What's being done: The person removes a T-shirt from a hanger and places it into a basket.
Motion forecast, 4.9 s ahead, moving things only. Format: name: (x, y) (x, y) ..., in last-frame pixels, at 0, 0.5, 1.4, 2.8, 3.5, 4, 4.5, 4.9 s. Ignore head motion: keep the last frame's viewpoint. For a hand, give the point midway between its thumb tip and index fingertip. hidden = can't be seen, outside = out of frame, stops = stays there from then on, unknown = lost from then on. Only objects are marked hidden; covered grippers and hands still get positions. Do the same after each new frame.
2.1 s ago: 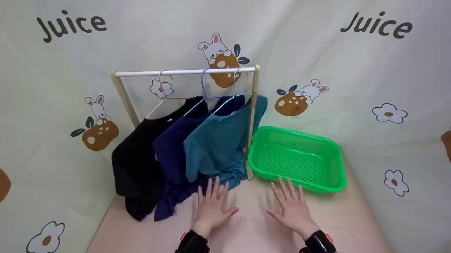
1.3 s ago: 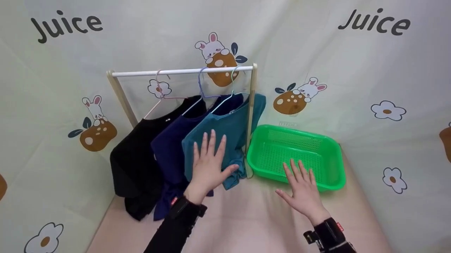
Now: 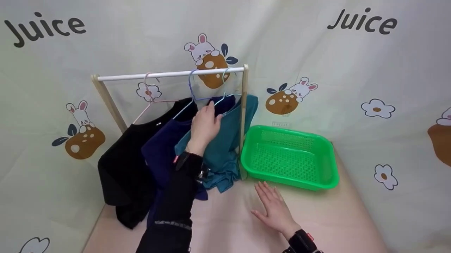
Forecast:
teal T-shirt: (222, 141) (215, 138) (207, 160) (214, 174) (222, 175) (227, 178) (227, 184) (228, 193)
light mint-blue hanger: (223, 104) (212, 96) (203, 137) (210, 161) (204, 159) (202, 159) (216, 161) (234, 169)
left hand: (214, 109) (199, 102) (187, 141) (191, 160) (185, 160) (181, 160) (197, 161) (215, 164)
right hand: (251, 199) (248, 195) (253, 190) (270, 160) (290, 166) (304, 168) (286, 174) (277, 171)

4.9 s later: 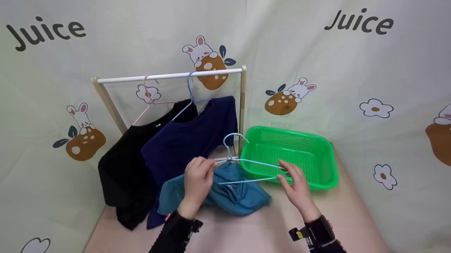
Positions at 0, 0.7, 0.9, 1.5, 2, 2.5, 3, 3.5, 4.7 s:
light mint-blue hanger: (233, 169) (257, 167) (267, 163) (259, 166) (228, 148) (197, 129) (192, 117) (211, 106) (224, 111)
left hand: (214, 165) (208, 169) (203, 168) (207, 170) (175, 165) (143, 155) (142, 147) (167, 128) (186, 146)
right hand: (276, 171) (302, 173) (312, 172) (303, 172) (301, 164) (303, 165) (299, 167) (280, 174) (237, 196)

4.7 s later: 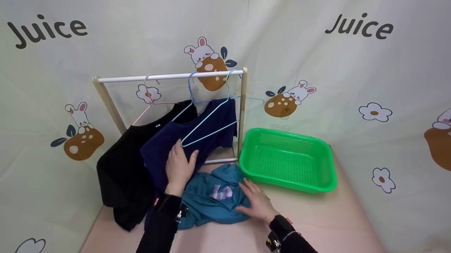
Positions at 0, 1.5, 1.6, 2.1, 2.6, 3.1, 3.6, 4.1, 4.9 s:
teal T-shirt: (216, 198) (221, 198) (225, 196) (265, 167) (306, 141) (297, 166) stops
left hand: (185, 147) (195, 169) (193, 169) (182, 161) (172, 154) (170, 152) (175, 133) (184, 112) (193, 105)
right hand: (236, 197) (249, 192) (255, 185) (285, 152) (326, 127) (314, 156) (306, 173) (297, 177) (280, 186)

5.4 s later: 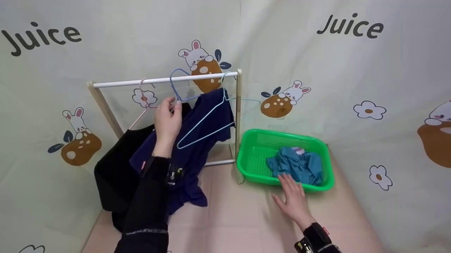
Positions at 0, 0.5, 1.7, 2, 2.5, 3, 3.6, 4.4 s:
navy T-shirt: (186, 148) (186, 161) (194, 181) (193, 181) (201, 182) (209, 184) (214, 183) (217, 195)
periwinkle blue hanger: (182, 105) (183, 131) (204, 182) (207, 182) (213, 173) (214, 171) (200, 167) (222, 175)
left hand: (174, 103) (176, 129) (194, 179) (199, 183) (202, 178) (209, 171) (191, 170) (213, 172)
right hand: (273, 187) (270, 186) (255, 187) (248, 184) (247, 172) (255, 170) (279, 167) (264, 171)

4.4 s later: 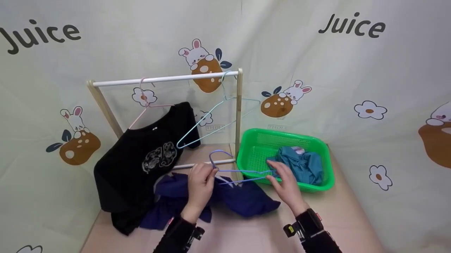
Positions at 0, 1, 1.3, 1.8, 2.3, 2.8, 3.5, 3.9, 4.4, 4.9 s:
periwinkle blue hanger: (222, 175) (236, 177) (239, 177) (256, 175) (261, 171) (252, 177) (220, 149) (199, 135) (166, 129) (177, 123)
left hand: (214, 172) (213, 171) (210, 172) (194, 172) (191, 170) (203, 177) (169, 167) (149, 163) (128, 165) (135, 158)
right hand: (264, 171) (271, 181) (278, 183) (294, 184) (299, 184) (289, 183) (290, 175) (283, 178) (279, 182) (275, 185)

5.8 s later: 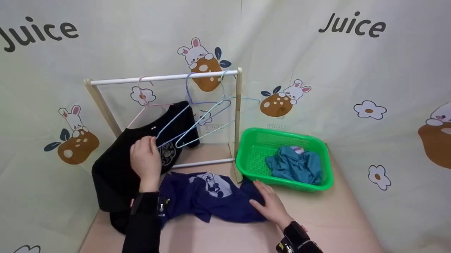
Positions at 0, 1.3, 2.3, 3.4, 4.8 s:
navy T-shirt: (210, 197) (210, 197) (210, 197) (270, 138) (270, 158)
left hand: (150, 141) (165, 169) (174, 182) (165, 182) (149, 156)
right hand: (250, 192) (231, 207) (243, 191) (302, 106) (285, 165)

